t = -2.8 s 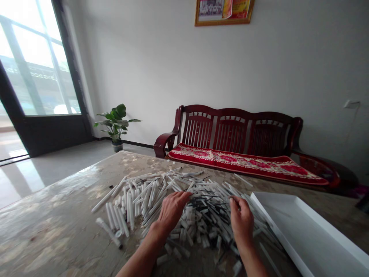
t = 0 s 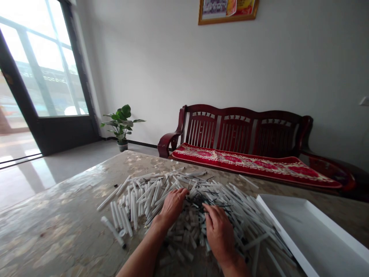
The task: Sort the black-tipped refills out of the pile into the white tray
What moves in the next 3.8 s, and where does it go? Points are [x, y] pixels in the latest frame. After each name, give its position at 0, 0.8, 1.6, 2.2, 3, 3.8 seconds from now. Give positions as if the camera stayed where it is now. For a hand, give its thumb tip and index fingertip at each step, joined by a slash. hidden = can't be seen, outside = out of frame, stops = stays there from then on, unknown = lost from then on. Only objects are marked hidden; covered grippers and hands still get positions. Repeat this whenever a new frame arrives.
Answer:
left hand: [180, 200]/[190, 195] [207, 212]/[211, 209] [206, 208]/[204, 207] [207, 209]/[205, 209] [204, 207]/[206, 209] [204, 208]/[205, 210]
right hand: [209, 213]/[202, 205] [214, 205]/[212, 215] [218, 204]/[214, 202] [216, 204]/[215, 208] stops

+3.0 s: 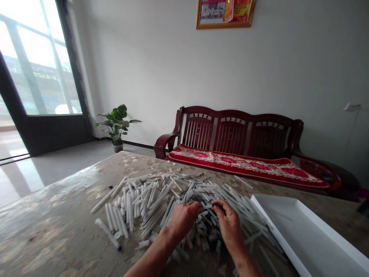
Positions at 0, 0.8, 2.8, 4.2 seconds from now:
translucent white pen barrel: [206, 207] [206, 208] [158, 183] hidden
left hand: [201, 208]/[202, 210] [200, 209]/[201, 211] [162, 183]/[165, 189] [173, 199]/[180, 198]

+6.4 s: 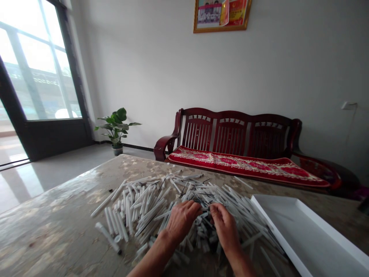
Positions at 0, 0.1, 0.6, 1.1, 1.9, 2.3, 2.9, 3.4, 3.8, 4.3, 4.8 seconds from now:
translucent white pen barrel: [204, 210] [204, 210] [204, 210] [204, 209] [204, 210] [188, 192] [202, 209] [165, 187] hidden hidden hidden
black-tipped refill: hidden hidden hidden hidden hidden [224, 197] [215, 204] [213, 202] [215, 203] [217, 206] [214, 207]
left hand: [202, 209]/[198, 213] [202, 210]/[198, 214] [202, 211]/[199, 213] [202, 210]/[200, 214] [201, 211]/[199, 214] [187, 199]/[187, 202] [198, 208]/[196, 210] [173, 197]/[170, 193] [180, 185]/[178, 180] [188, 176]/[189, 174] unknown
right hand: [211, 206]/[208, 210] [210, 207]/[208, 212] [210, 208]/[208, 211] [211, 206]/[209, 204] [211, 208]/[208, 208] [235, 202]/[232, 202] [218, 205]/[215, 205] [218, 206]/[216, 201] [222, 207]/[219, 203] [225, 209]/[220, 207] [223, 210]/[218, 209]

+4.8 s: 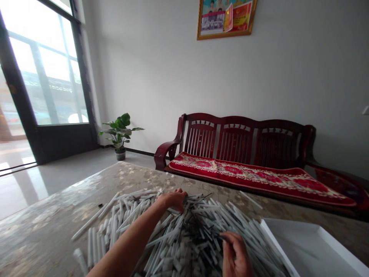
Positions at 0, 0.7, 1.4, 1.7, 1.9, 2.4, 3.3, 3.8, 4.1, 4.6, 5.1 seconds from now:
black-tipped refill: [215, 234] [216, 234] [216, 234] [202, 239] [193, 242] hidden hidden hidden hidden hidden hidden
translucent white pen barrel: hidden hidden hidden hidden hidden hidden hidden [200, 229] [203, 231] [204, 225] [195, 219]
right hand: [226, 239]/[221, 236] [226, 240]/[221, 236] [225, 238]/[220, 234] [213, 242]/[207, 238] [203, 248]/[195, 243] [197, 266]/[196, 263] [200, 245]/[199, 248] [215, 225]/[216, 228] [223, 229]/[223, 229] [224, 230]/[224, 231] [209, 227]/[207, 227]

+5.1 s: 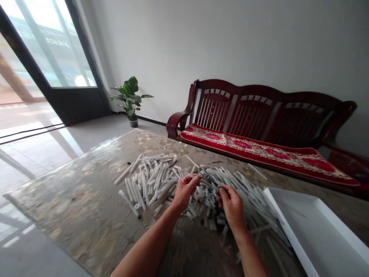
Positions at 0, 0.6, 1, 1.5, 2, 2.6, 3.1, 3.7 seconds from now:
translucent white pen barrel: [209, 182] [211, 183] [210, 182] [212, 183] [211, 182] [211, 183] [210, 182] [201, 176]
left hand: [199, 176]/[201, 178] [202, 175]/[203, 178] [201, 174]/[201, 178] [202, 175]/[202, 178] [202, 175]/[202, 178] [202, 175]/[202, 179] [200, 174]/[200, 179] [194, 172]/[194, 175]
right hand: [220, 188]/[218, 188] [223, 184]/[221, 193] [222, 187]/[219, 188] [223, 186]/[220, 188] [223, 187]/[220, 186] [223, 186]/[219, 190] [224, 188]/[221, 186] [246, 184]/[244, 186]

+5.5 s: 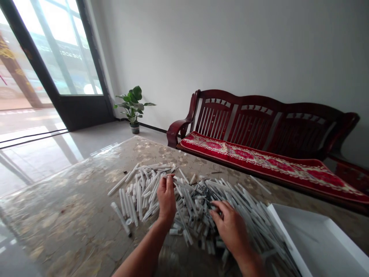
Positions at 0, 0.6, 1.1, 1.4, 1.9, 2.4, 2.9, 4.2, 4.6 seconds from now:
translucent white pen barrel: hidden hidden [213, 203] [213, 201] [214, 202] [214, 203] [213, 200] [199, 185] [215, 198]
right hand: [211, 210]/[209, 205] [209, 209]/[209, 216] [225, 201]/[223, 207] [226, 200]/[222, 198] [225, 200]/[222, 201] [224, 200]/[223, 202] [228, 200]/[225, 198] [255, 196]/[249, 199] unknown

